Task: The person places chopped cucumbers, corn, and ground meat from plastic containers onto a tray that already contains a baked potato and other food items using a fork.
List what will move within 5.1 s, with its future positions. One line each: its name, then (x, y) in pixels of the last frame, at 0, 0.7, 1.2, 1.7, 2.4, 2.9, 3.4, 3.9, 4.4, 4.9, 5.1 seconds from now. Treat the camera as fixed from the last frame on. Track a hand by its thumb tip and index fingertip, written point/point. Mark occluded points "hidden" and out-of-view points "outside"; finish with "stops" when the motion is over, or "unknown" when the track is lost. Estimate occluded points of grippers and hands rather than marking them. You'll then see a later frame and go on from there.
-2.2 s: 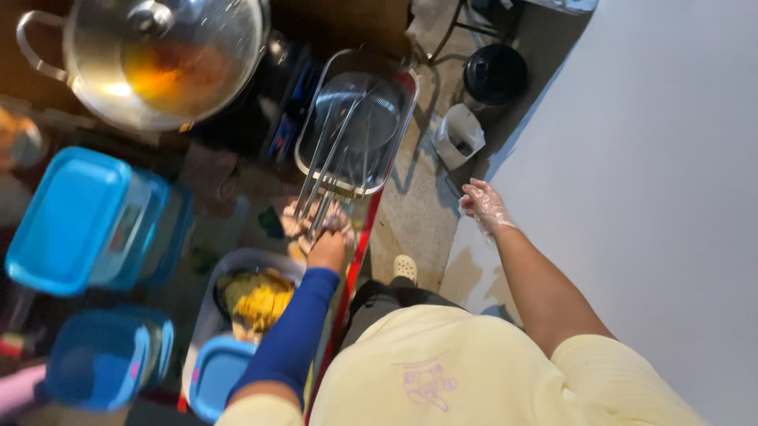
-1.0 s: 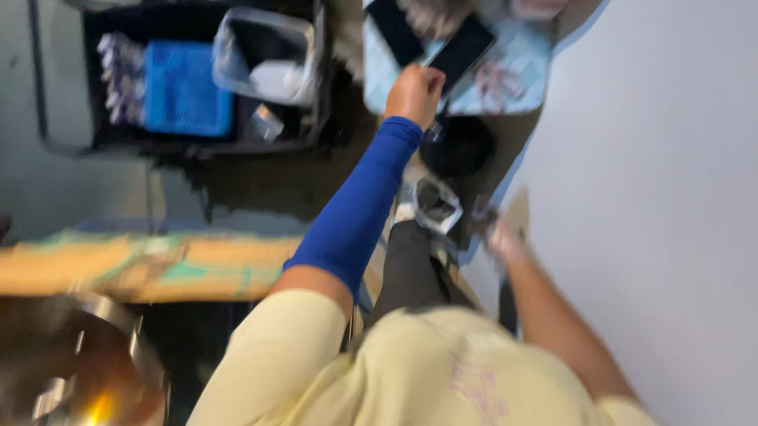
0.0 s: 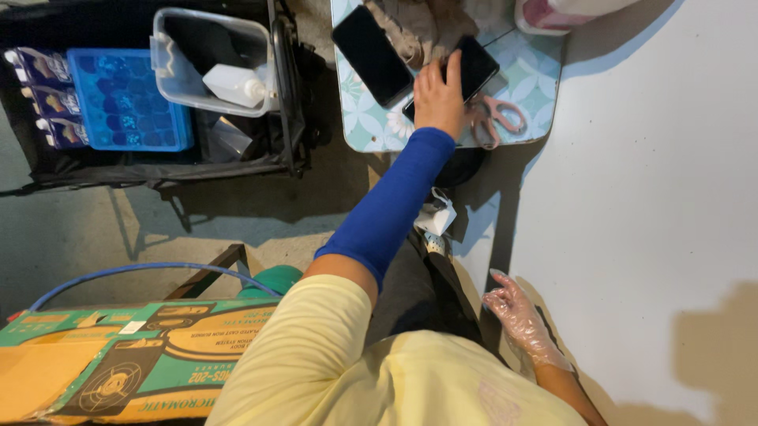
left hand: (478, 108)/(455, 52) (463, 162)/(454, 140) (476, 169)/(467, 143) (481, 166)/(469, 127) (423, 167)/(400, 108) (438, 157)/(427, 98) (432, 179)/(424, 127) (317, 88)/(300, 63) (385, 93)/(384, 70) (427, 95)/(442, 63) (426, 92)/(444, 54)
right hand: (487, 299)/(494, 277) (488, 327)/(494, 304) (488, 336)/(497, 314) (489, 338)/(497, 314) (484, 337)/(492, 313) (481, 345)/(490, 322) (475, 331)/(483, 309) (466, 319)/(475, 297) (467, 304)/(474, 284) (468, 312)/(476, 293) (468, 312)/(475, 290)

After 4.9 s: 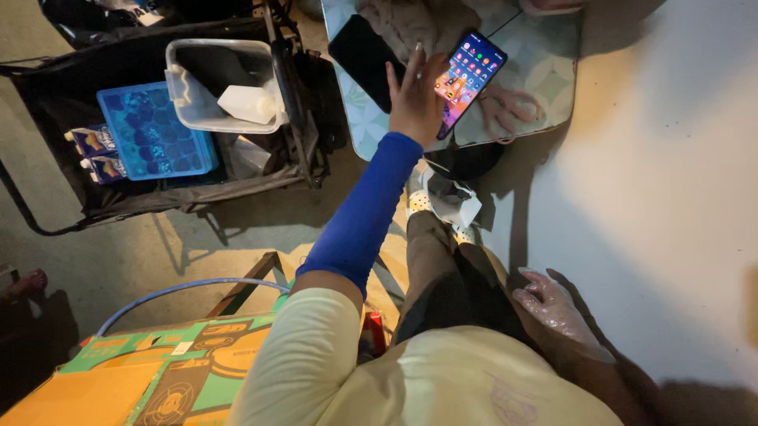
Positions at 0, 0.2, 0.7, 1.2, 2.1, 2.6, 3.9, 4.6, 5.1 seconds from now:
left hand: (434, 95)/(442, 62) (433, 92)/(442, 53) (434, 83)/(446, 50) (456, 76)/(471, 39) (367, 102)/(349, 75) (379, 114)/(367, 86) (323, 200)/(294, 178) outside outside
right hand: (519, 295)/(524, 275) (519, 296)/(524, 273) (525, 290)/(533, 268) (529, 288)/(536, 264) (550, 285)/(558, 263) (549, 283)/(558, 261) (488, 250)/(486, 232) (487, 416)/(480, 398) outside

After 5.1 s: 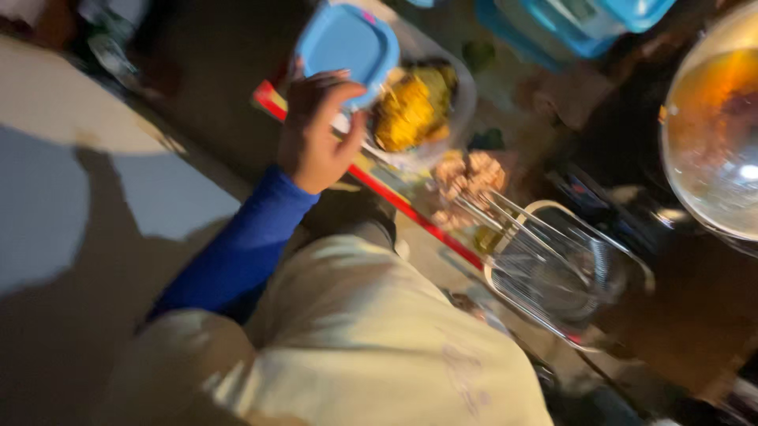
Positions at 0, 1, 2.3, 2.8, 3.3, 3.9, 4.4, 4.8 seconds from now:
clear plastic container of chopped cucumber: hidden outside outside outside (380, 0) (416, 114) (407, 109) (395, 94)
blue plastic lid: hidden outside outside outside (364, 95) outside stops
white plastic fork: hidden hidden outside outside outside (407, 105) (427, 91) (432, 88)
left hand: (353, 113)/(353, 91) outside outside outside outside (357, 107)/(380, 78) (355, 110)/(373, 89) (347, 103)/(364, 75)
right hand: (437, 284)/(437, 268) outside outside (406, 117)/(414, 108) (373, 180)/(385, 171) (403, 127)/(413, 122) (437, 108)/(428, 126) (436, 101)/(438, 113)

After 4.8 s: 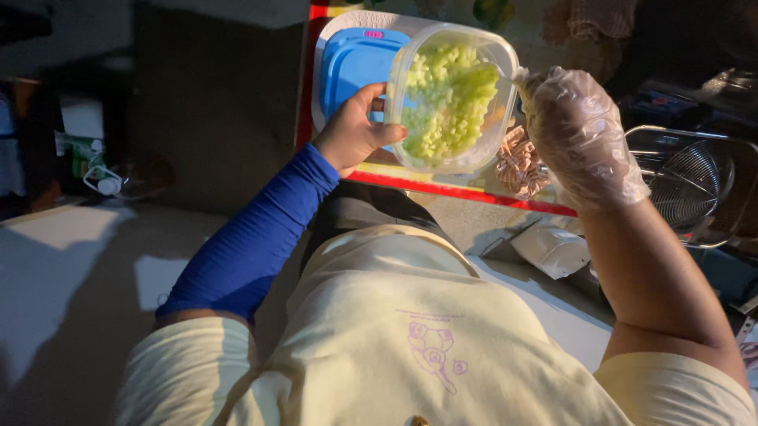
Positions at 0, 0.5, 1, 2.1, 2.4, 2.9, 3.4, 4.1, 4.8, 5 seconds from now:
clear plastic container of chopped cucumber: (451, 97) (441, 72) (429, 64) (424, 69) (398, 52) (394, 51) (412, 51) (433, 61) (471, 89) (490, 100)
white plastic fork: (502, 75) (496, 78) (471, 110) (460, 112) (502, 106) (527, 129) (552, 123) (563, 123) (537, 135) (520, 137)
left hand: (403, 131)/(405, 91) (397, 123)/(396, 82) (393, 115)/(385, 76) (387, 119)/(381, 83) (370, 106)/(360, 70) (359, 97)/(357, 59) (374, 102)/(371, 63) (386, 114)/(385, 74) (424, 125)/(425, 80) (437, 136)/(440, 87)
right hand: (521, 90)/(523, 101) (519, 83)/(506, 119) (492, 120)/(481, 115) (476, 120)/(467, 120) (517, 118)/(507, 114) (536, 144)/(531, 137) (551, 151)/(556, 131) (560, 160)/(562, 138) (553, 170)/(554, 153) (542, 165)/(532, 148)

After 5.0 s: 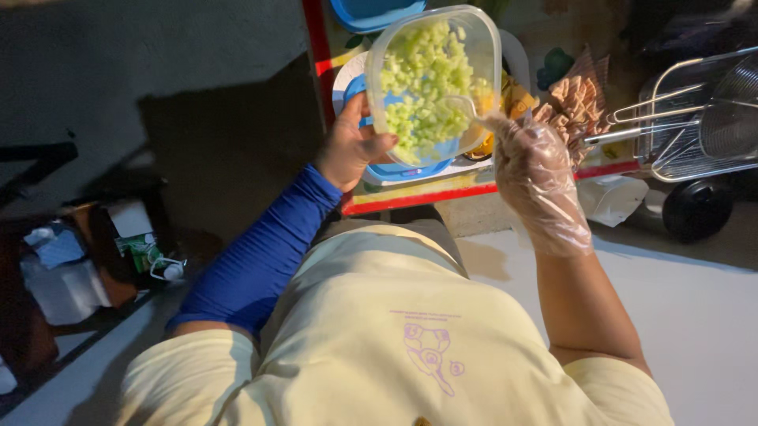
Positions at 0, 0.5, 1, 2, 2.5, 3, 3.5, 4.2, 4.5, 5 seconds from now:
clear plastic container of chopped cucumber: (434, 85) (431, 86) (426, 85) (386, 58) (398, 55) (411, 54) (436, 83) (423, 76) (414, 80) (339, 63)
white plastic fork: (471, 112) (432, 146) (434, 142) (517, 127) (523, 140) (526, 149) (491, 97) (422, 135) (426, 131) (464, 124)
left hand: (391, 137)/(385, 89) (396, 137)/(386, 91) (390, 138)/(383, 92) (358, 109)/(348, 69) (368, 103)/(360, 60) (379, 100)/(371, 55) (394, 133)/(386, 85) (390, 133)/(380, 91) (385, 134)/(374, 94) (330, 116)/(309, 81)
right hand: (501, 133)/(485, 119) (452, 153)/(440, 148) (454, 150)/(444, 145) (520, 150)/(521, 137) (516, 173)/(520, 156) (522, 187)/(528, 165) (513, 128)/(506, 116) (442, 142)/(434, 141) (452, 136)/(438, 134) (481, 142)/(472, 136)

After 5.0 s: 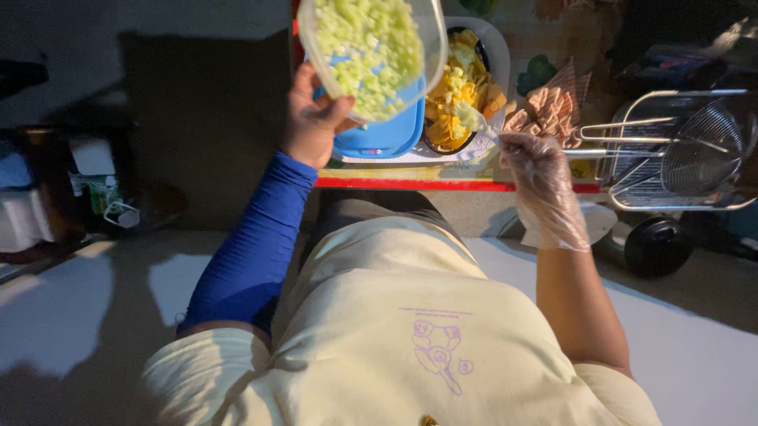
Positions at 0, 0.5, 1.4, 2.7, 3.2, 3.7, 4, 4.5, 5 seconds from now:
clear plastic container of chopped cucumber: (372, 45) (386, 40) (446, 50) (460, 78) (439, 71) (371, 35) (377, 39) (389, 41) (398, 42)
white plastic fork: (487, 129) (495, 143) (541, 147) (454, 137) (468, 125) (499, 134) (509, 137) (534, 112) (524, 147)
left hand: (353, 100)/(335, 60) (356, 90)/(345, 46) (405, 95)/(400, 47) (413, 127)/(412, 81) (397, 123)/(389, 78) (343, 92)/(326, 43) (346, 89)/(327, 36) (356, 92)/(336, 38) (364, 89)/(348, 33)
right hand: (501, 150)/(493, 143) (497, 170)/(496, 159) (534, 181)/(539, 169) (476, 143)/(463, 135) (484, 140)/(474, 131) (511, 155)/(506, 145) (513, 159)/(511, 147) (530, 154)/(535, 130) (516, 177)/(520, 162)

